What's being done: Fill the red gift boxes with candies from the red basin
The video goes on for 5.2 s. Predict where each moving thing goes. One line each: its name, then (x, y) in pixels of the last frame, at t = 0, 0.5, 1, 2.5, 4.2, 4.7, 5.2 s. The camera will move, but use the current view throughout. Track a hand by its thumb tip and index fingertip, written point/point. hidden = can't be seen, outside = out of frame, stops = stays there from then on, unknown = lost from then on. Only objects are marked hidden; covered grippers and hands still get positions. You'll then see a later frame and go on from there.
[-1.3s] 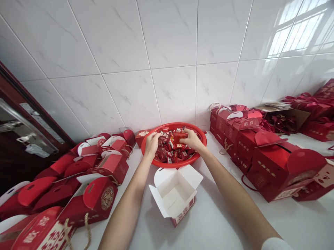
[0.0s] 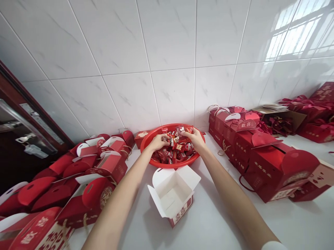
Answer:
small red gift box with white interior: (174, 197) (174, 197) (174, 197) (174, 197) (176, 207) (176, 209) (179, 205)
handful of red wrapped candies: (182, 134) (183, 134) (175, 135) (179, 199) hidden hidden hidden
left hand: (170, 145)/(170, 141) (165, 146)/(165, 139) (163, 140)/(158, 134) (160, 209)/(170, 186) (168, 192)/(160, 186) (172, 194)/(169, 179) unknown
right hand: (180, 133)/(183, 130) (179, 133)/(182, 130) (176, 136)/(174, 133) (175, 188)/(170, 188) unknown

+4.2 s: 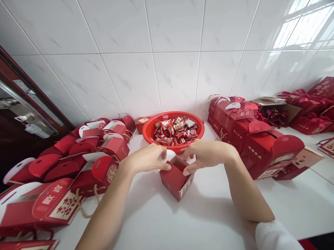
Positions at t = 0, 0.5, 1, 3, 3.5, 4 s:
small red gift box with white interior: (177, 178) (178, 179) (179, 178) hidden (265, 115) (265, 115)
left hand: (170, 167)/(162, 163) (173, 169)/(170, 157) unknown

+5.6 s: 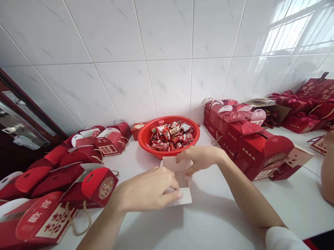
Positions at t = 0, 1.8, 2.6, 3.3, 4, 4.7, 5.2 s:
small red gift box with white interior: (176, 179) (180, 173) stops
handful of red candy packets: hidden hidden (171, 133) (183, 124) (186, 121) (181, 125) (182, 123)
left hand: (177, 192)/(168, 206) (162, 131)/(161, 129) (169, 137)/(170, 133) (170, 144)/(178, 145) (176, 137)/(175, 139) (174, 122)/(172, 123) (174, 149)/(182, 147)
right hand: (183, 180)/(177, 165) (176, 146)/(176, 147) (171, 129)/(173, 131) (181, 124)/(183, 124) (184, 121)/(184, 122) (180, 123)/(178, 125) (184, 119)/(184, 120)

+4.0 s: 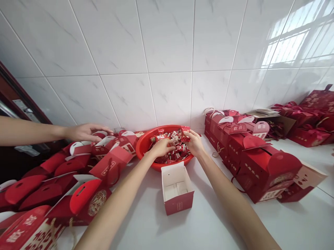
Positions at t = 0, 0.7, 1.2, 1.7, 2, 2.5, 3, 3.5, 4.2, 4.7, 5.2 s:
handful of red candy packets: (185, 133) (180, 136) (181, 134) (183, 134) (181, 135) (177, 137) (182, 137) (184, 144) (185, 142) (182, 146) (189, 152)
red and white wrapped candies: hidden hidden hidden (168, 142) (167, 141) (166, 139) (169, 135) (169, 139) (171, 138) (167, 143) (164, 151)
left hand: (175, 148)/(174, 150) (173, 133)/(171, 133) (173, 160)/(181, 159) (178, 143)/(172, 145) (173, 140)/(170, 137) (171, 142)/(166, 134) (172, 144)/(166, 132) (169, 147)/(161, 134) (170, 146)/(163, 136) (171, 143)/(163, 133) (169, 153)/(168, 138)
right hand: (183, 132)/(183, 133) (178, 135)/(177, 136) (183, 130)/(183, 131) (184, 130)/(185, 132) (182, 131)/(182, 132) (175, 133)/(177, 137) (176, 135)/(179, 138) (177, 140)/(178, 142) (178, 141)/(179, 142) (175, 149)/(175, 147) (182, 155)/(186, 151)

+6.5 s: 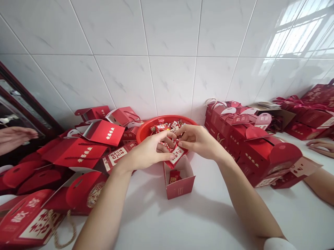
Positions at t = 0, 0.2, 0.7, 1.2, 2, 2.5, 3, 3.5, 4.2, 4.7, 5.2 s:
small red gift box with white interior: (179, 179) (179, 179) (179, 179) (178, 179) (177, 184) (177, 182) (177, 191) (181, 191) (226, 120) (263, 117) (257, 120)
red and white wrapped candies: (175, 154) (180, 159) (176, 175) (176, 175) hidden hidden hidden hidden hidden hidden hidden
left hand: (176, 157)/(180, 142) (176, 154)/(175, 147) (171, 159)/(171, 159) (156, 169)/(168, 167) (179, 178)/(172, 172) (169, 172)/(173, 167) (176, 183)/(172, 178) (175, 178)/(168, 179) (170, 148)/(166, 150) (167, 151)/(166, 149) (166, 153)/(165, 150)
right hand: (179, 145)/(175, 140) (181, 149)/(177, 151) (185, 158)/(188, 157) (190, 178)/(192, 159) (177, 181)/(184, 176) (184, 183)/(182, 171) (174, 200)/(181, 179) (179, 199)/(178, 177) (225, 121)/(227, 108) (256, 109)/(257, 106) (243, 111)/(248, 110)

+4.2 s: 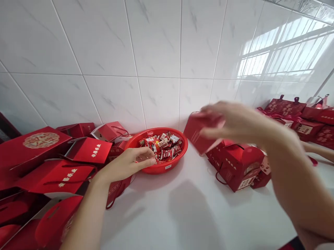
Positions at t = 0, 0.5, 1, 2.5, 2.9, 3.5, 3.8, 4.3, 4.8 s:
small red gift box with white interior: (204, 131) (237, 126) (233, 129) hidden hidden hidden hidden hidden hidden
small red gift box with gold lettering: (91, 151) (91, 151) (91, 151) (107, 154) (108, 156) (106, 157) (111, 149) (163, 195) (156, 199)
left hand: (159, 160)/(156, 162) (157, 163)/(155, 161) (156, 165)/(155, 162) (101, 146)/(97, 149) (98, 148)/(99, 149) (92, 147)/(95, 140) (87, 140)/(91, 126) (164, 170)/(168, 172) (157, 171)/(162, 180)
right hand: (203, 132)/(205, 122) (231, 120)/(232, 117) (222, 122)/(226, 120) (161, 150)/(158, 140) (162, 150)/(159, 142) (162, 154)/(158, 146) (160, 154)/(156, 144) (171, 188)/(169, 195) (158, 199)/(164, 195)

